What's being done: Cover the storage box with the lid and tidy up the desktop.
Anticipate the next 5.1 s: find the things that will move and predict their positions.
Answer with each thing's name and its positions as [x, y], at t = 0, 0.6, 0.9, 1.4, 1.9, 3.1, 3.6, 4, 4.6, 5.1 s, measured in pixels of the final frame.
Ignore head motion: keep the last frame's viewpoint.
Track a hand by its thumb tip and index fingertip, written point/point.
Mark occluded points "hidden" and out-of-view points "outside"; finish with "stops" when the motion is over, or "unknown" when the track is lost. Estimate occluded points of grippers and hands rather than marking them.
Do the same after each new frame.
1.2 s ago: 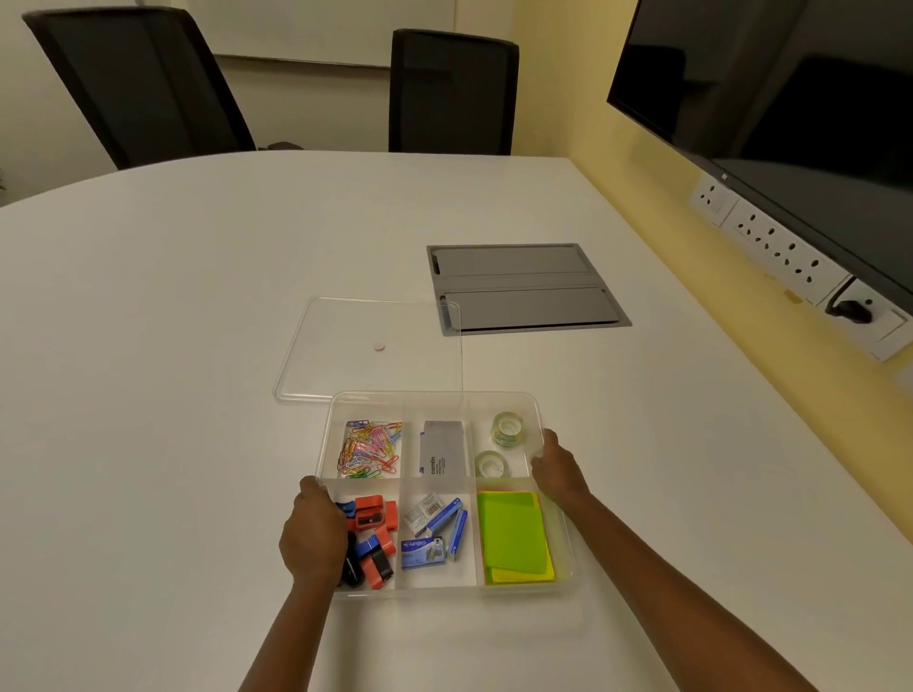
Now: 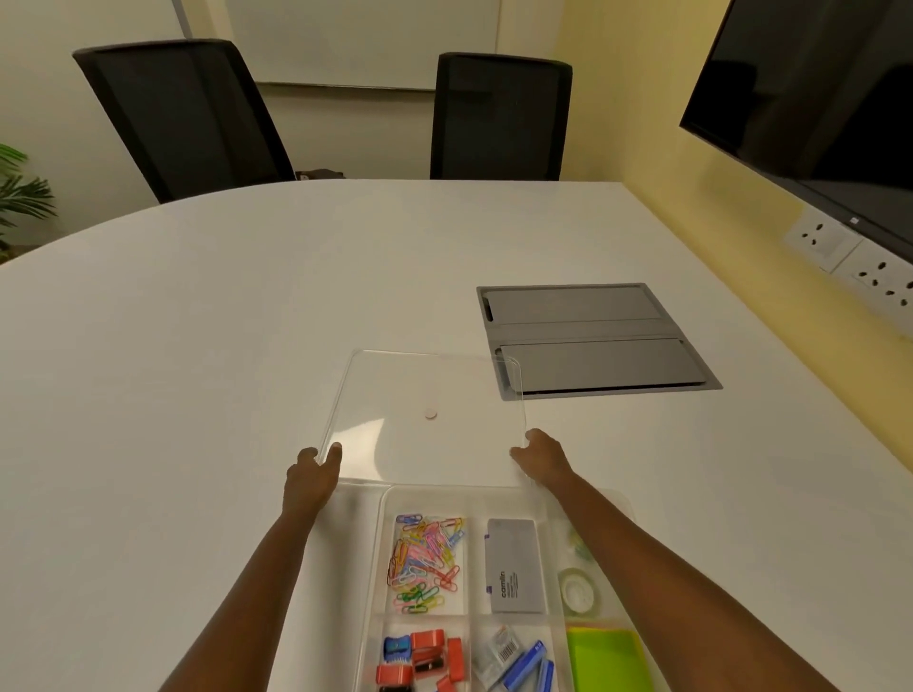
clear plastic lid with red dot: [428, 417] [415, 356] [426, 368] [531, 595] [532, 608] [523, 633] [520, 630] [513, 618] stops
left hand: [336, 446]/[316, 452] [283, 429]/[310, 446] [260, 449]/[338, 469] [370, 525]/[372, 483] [378, 629]/[393, 615] [355, 628]/[351, 623] [368, 586]/[371, 588] [386, 498]/[386, 505] [393, 484]/[395, 488] [379, 541]/[381, 590]
right hand: [519, 450]/[530, 444] [526, 398]/[518, 386] [578, 408]/[576, 399] [684, 493]/[667, 474] [686, 615]/[675, 584] [665, 684]/[659, 660] [642, 603]/[640, 602] [621, 498]/[618, 508] [610, 493]/[604, 504] [625, 545]/[621, 563]

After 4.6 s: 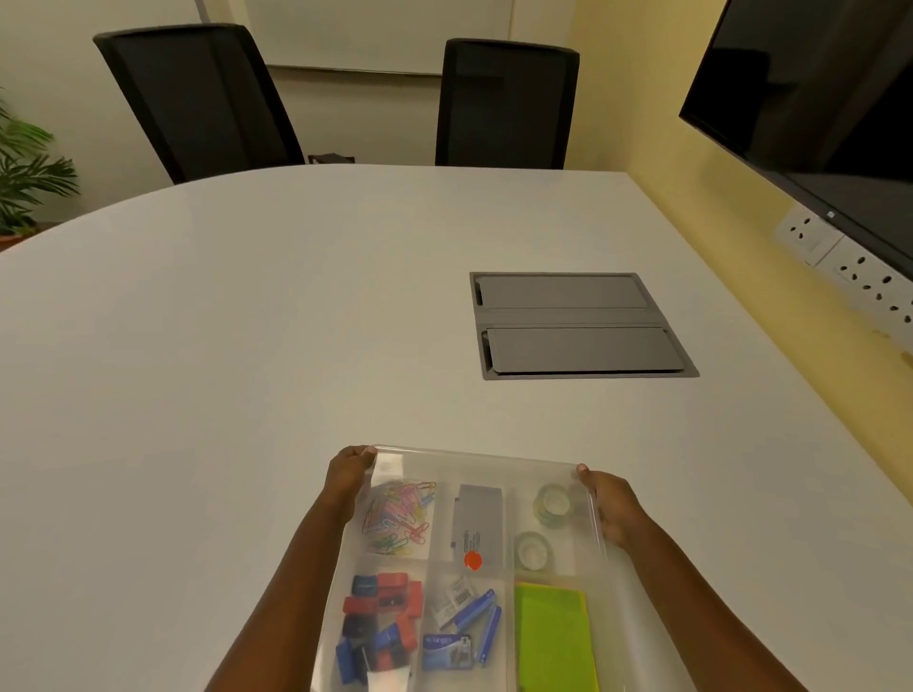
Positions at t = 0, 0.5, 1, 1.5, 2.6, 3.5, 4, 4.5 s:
left hand: [372, 451]/[375, 456] [355, 500]/[355, 544] [323, 590]/[327, 622] [327, 589]/[335, 620] [376, 486]/[369, 449] [398, 514]/[391, 471] [470, 581]/[449, 527] [496, 681]/[456, 551]
right hand: [575, 469]/[571, 480] [581, 515]/[578, 531] [597, 616]/[589, 630] [599, 617]/[592, 636] [555, 505]/[579, 466] [548, 515]/[562, 476] [505, 579]/[530, 529] [508, 609]/[537, 550]

